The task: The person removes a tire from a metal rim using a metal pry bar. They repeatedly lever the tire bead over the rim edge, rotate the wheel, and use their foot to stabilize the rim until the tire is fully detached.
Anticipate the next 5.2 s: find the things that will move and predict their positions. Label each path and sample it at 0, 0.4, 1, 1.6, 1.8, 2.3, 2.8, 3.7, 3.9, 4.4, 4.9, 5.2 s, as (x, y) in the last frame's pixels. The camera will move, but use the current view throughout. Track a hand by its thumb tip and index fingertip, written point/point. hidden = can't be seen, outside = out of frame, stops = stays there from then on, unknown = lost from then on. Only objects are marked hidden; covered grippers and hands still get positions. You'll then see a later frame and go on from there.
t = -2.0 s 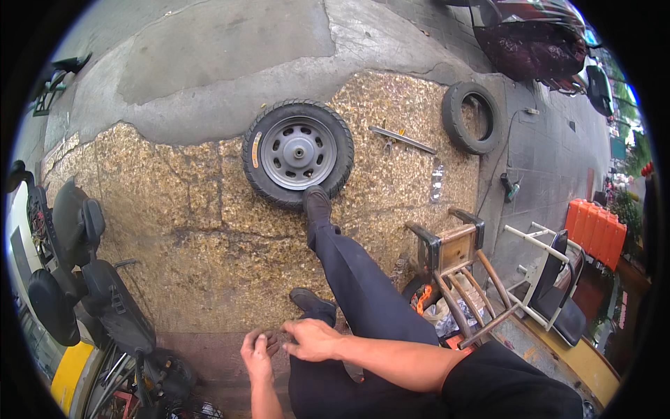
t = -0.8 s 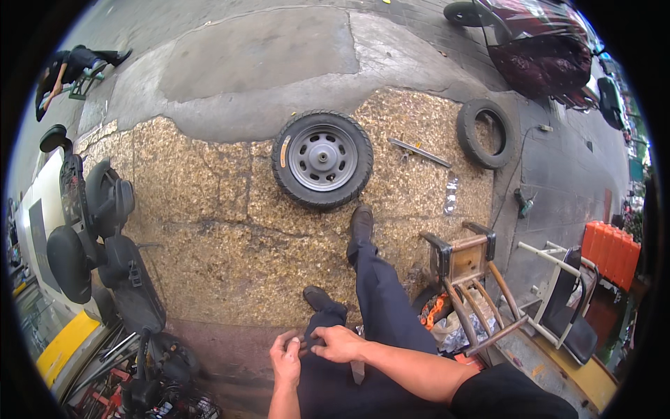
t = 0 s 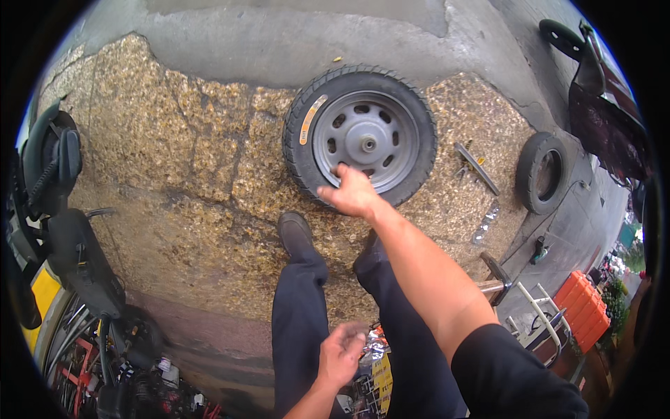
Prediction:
black tire on gray metal rim: (362, 139) (358, 140) (353, 151) (350, 152) (356, 153) (355, 147) stops
left hand: (359, 334)/(360, 324) (333, 336)/(337, 324) (344, 333)/(346, 324) (352, 329)/(351, 321) (347, 329)/(346, 322) (343, 348)/(340, 336) (324, 392)/(321, 379) (314, 414)/(309, 404) (311, 407)/(302, 396) (424, 395)/(402, 384) (444, 368)/(422, 356) (438, 368)/(420, 355)
right hand: (321, 191)/(336, 174) (304, 146)/(335, 143) (320, 149)/(342, 149) (442, 130)/(415, 131) (447, 159)/(433, 159) (445, 298)/(443, 293) (480, 348)/(477, 346) (490, 360)/(488, 357) (520, 333)/(515, 332) (578, 251)/(572, 247) (598, 249)/(590, 245) (603, 242)/(596, 240)

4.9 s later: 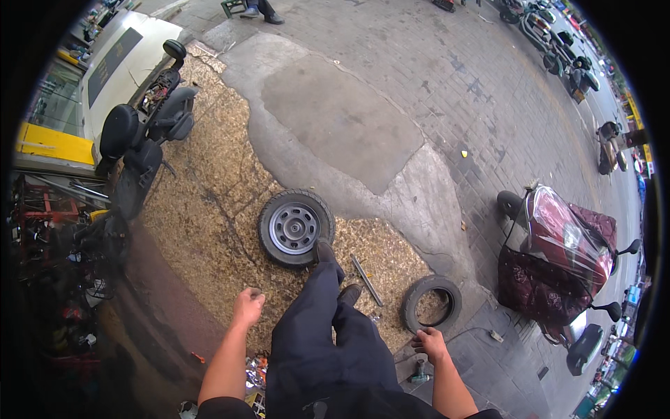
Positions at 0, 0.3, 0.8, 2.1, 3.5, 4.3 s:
black tire on gray metal rim: (296, 228) (296, 228) (296, 228) (296, 228) (300, 228) (310, 190)
left hand: (261, 296)/(258, 293) (258, 289)/(257, 286) (280, 332)/(279, 329) (318, 312)/(315, 309) (283, 257)/(285, 260) (316, 197)/(302, 175)
right hand: (418, 331)/(416, 331) (417, 322)/(416, 324) (446, 309)/(445, 309) (446, 316)/(446, 318) (354, 258)/(354, 262) (353, 194)/(350, 207)

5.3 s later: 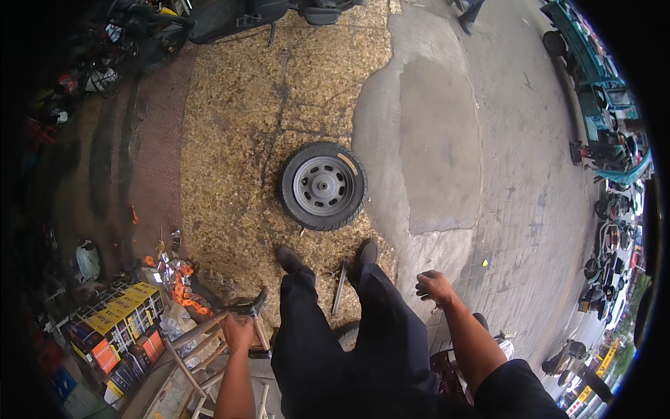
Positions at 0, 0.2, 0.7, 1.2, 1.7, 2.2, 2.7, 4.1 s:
left hand: (250, 318)/(233, 311) (239, 312)/(228, 307) (185, 303)/(181, 301) (201, 338)/(203, 341) (199, 317)/(196, 314) (196, 321)/(198, 322) (134, 299)/(136, 299) (120, 266)/(123, 267)
right hand: (416, 276)/(416, 278) (427, 277)/(425, 278) (386, 290)/(387, 292) (351, 245)/(355, 249) (252, 286)/(241, 252) (164, 301)/(181, 290) (268, 259)/(283, 258) (202, 214)/(216, 218)

